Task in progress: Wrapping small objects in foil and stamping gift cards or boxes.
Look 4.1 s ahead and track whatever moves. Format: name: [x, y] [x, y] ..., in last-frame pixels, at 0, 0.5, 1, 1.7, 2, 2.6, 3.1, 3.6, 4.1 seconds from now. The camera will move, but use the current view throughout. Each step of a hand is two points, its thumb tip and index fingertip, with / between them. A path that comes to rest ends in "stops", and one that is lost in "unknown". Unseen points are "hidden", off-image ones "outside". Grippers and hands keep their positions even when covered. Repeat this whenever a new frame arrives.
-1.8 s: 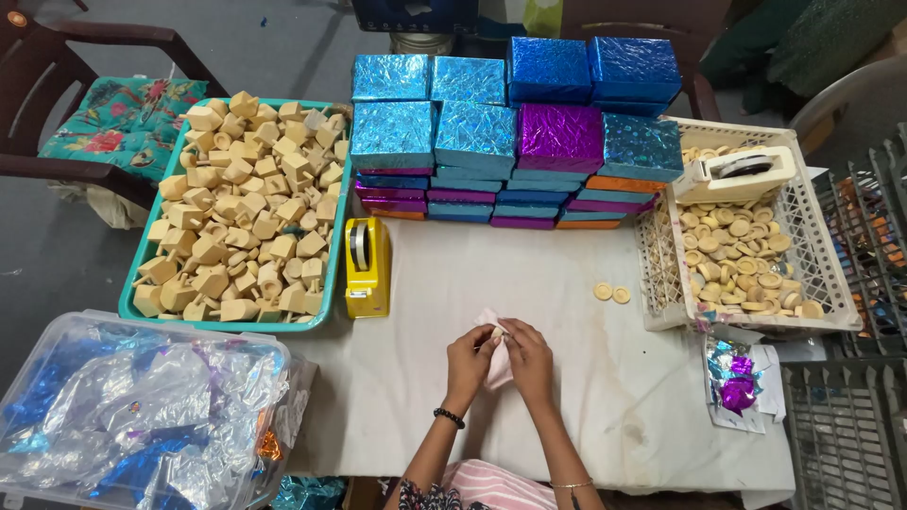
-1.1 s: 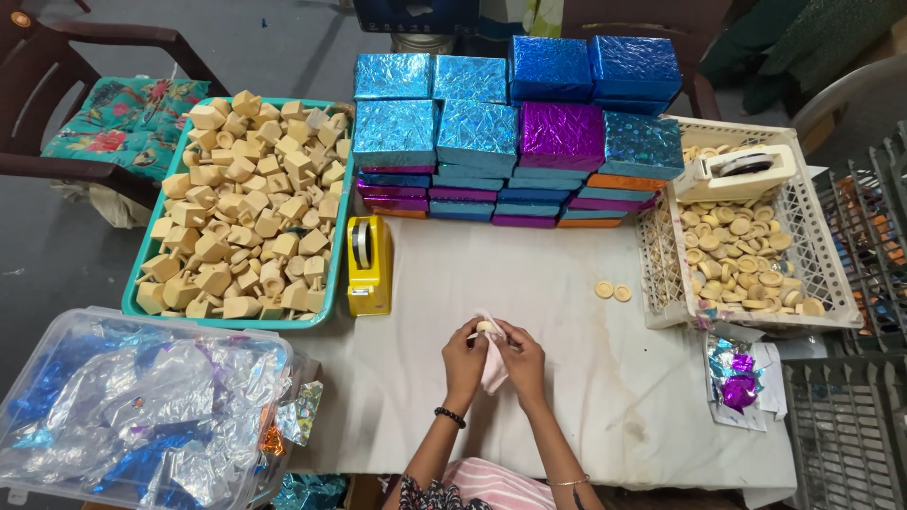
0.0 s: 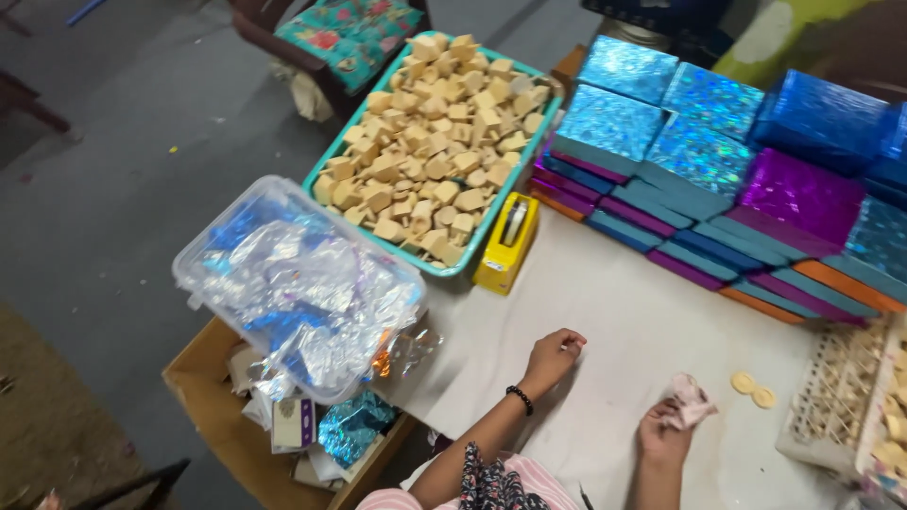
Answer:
pink cloth: [689, 402] [671, 411] [638, 399] [609, 402] [616, 402] [615, 359] [598, 357] [625, 357] [600, 360]
small wooden disc: [572, 344] [713, 378] stops
wooden dreidel: hidden hidden hidden [560, 319] [601, 360] [587, 362] [578, 364] [589, 358] [583, 358]
left hand: [577, 344]/[582, 342] [480, 239]/[474, 233] [477, 206]/[476, 184] [567, 331]/[559, 314] [596, 369]/[598, 343] [590, 375]/[591, 350] stops
right hand: [698, 395]/[692, 386] [679, 399]/[670, 394] [664, 403]/[653, 393] [637, 402]/[620, 400] [626, 388]/[636, 399] [606, 365]/[606, 357] [590, 371]/[586, 357] [601, 368]/[599, 357] [600, 365]/[605, 355]

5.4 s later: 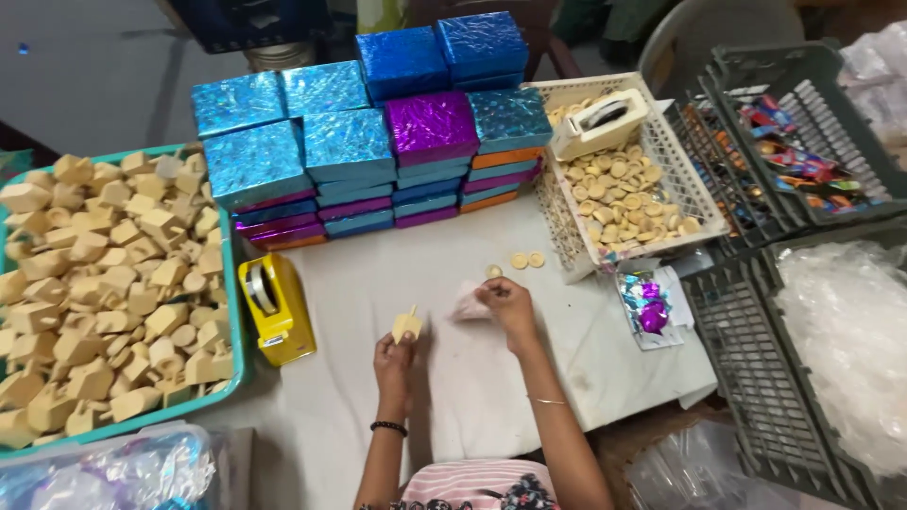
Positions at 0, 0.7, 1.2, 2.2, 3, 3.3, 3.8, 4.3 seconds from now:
pink cloth: [471, 302] [460, 292] [474, 346] [478, 331] [513, 324] [495, 327] [479, 325] [471, 315]
wooden dreidel: [407, 326] [465, 334] [463, 330] [460, 322] [510, 318] [491, 322] [470, 333] [498, 326]
left hand: [410, 336]/[402, 331] [459, 343]/[455, 334] [476, 334]/[477, 321] [451, 325]/[455, 313] [513, 328]/[491, 312] [497, 325]/[473, 315] [465, 344]/[447, 326] [496, 340]/[472, 322]
right hand: [473, 297]/[478, 296] [464, 298]/[460, 289] [480, 341]/[476, 311] [493, 347]/[474, 325] [497, 291]/[487, 306] [506, 297]/[477, 310] [490, 307]/[479, 318] [489, 301]/[482, 311]

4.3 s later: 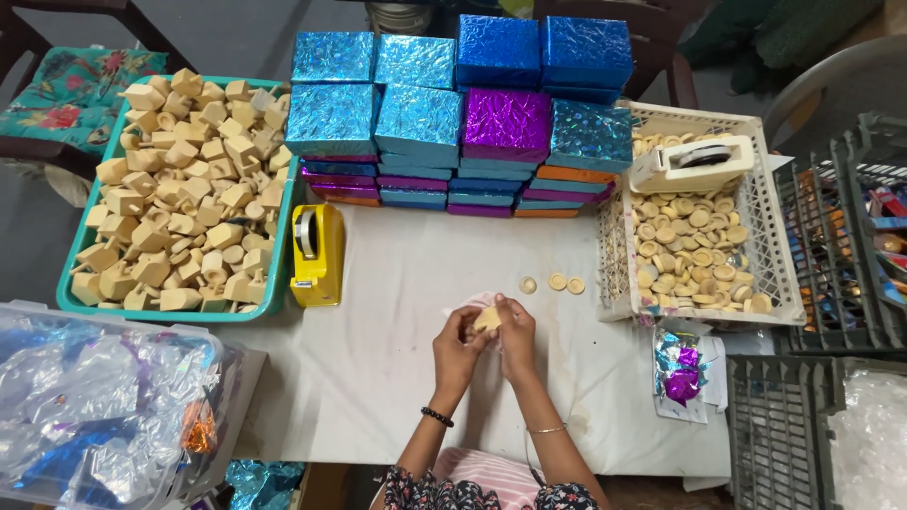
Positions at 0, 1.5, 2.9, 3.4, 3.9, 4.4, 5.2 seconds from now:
pink cloth: [479, 305] [492, 309] [567, 279] [440, 295] [431, 315] stops
wooden dreidel: [488, 319] [504, 326] hidden [537, 317] stops
left hand: [492, 334]/[475, 310] [487, 322]/[488, 338] [437, 408]/[431, 401] [263, 377]/[282, 354] [197, 230]/[195, 216] [220, 246]/[193, 225] [247, 255]/[223, 241]
right hand: [500, 297]/[491, 304] [531, 297]/[513, 300] [558, 292]/[573, 277] [424, 328]/[430, 307] [404, 352]/[411, 328] [393, 355]/[403, 332] [406, 347]/[414, 325]

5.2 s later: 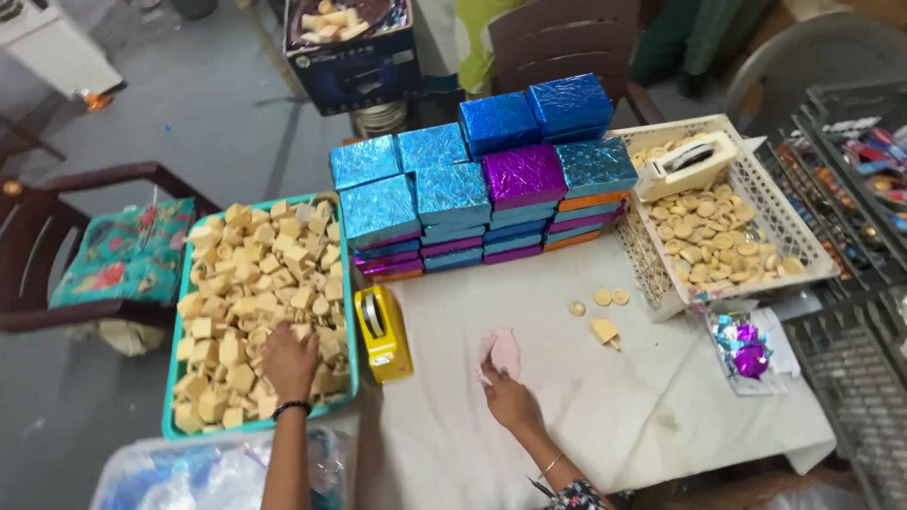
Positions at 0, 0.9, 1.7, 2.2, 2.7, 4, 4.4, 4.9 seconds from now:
pink cloth: [500, 353] [551, 359] [581, 360] [588, 370] [614, 354] [556, 335] [579, 327] [556, 340]
wooden dreidel: hidden [538, 370] hidden hidden [623, 363] hidden [569, 343] [548, 343]
left hand: [316, 336]/[290, 328] [557, 379]/[501, 337] [577, 368]/[578, 370] [581, 378]/[581, 358] [616, 366]/[611, 375] [569, 359]/[570, 365] [571, 348]/[561, 356] [557, 364]/[553, 364]
right hand: [488, 388]/[487, 365] [554, 346]/[549, 348] [576, 346]/[574, 345] [584, 336]/[588, 343] [620, 321]/[601, 328] [580, 323]/[573, 328] [579, 308]/[566, 311] [581, 315]/[547, 318]

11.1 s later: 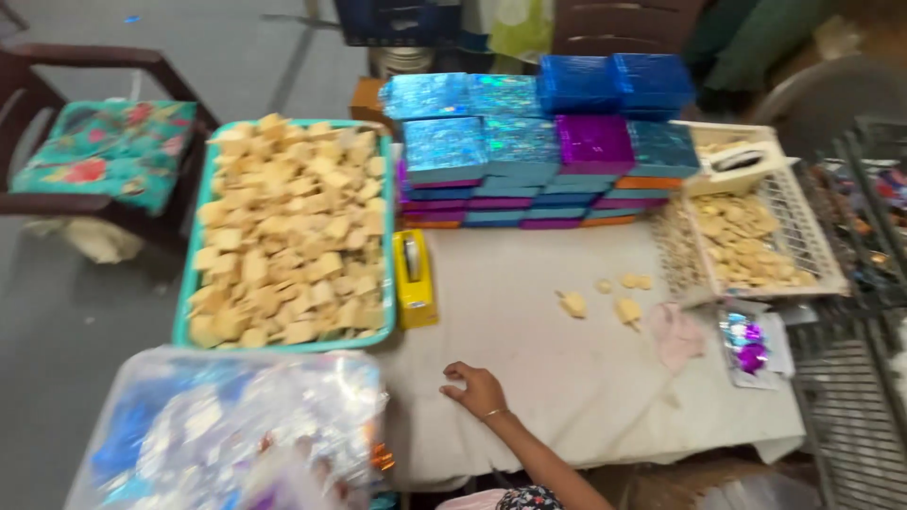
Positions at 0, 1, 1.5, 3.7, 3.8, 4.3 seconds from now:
pink cloth: [677, 334] [704, 345] [700, 342] [559, 308] [558, 312] [556, 300]
cream and purple box lid: [283, 484] [456, 287] [465, 293] [545, 296] stops
left hand: [339, 440]/[365, 416] [505, 305]/[451, 272] [489, 314]/[446, 266] unknown
right hand: [447, 390]/[451, 375] [666, 380]/[679, 363] [679, 368]/[687, 352] [537, 338]/[528, 328] [532, 339]/[526, 330] [532, 329]/[534, 305]

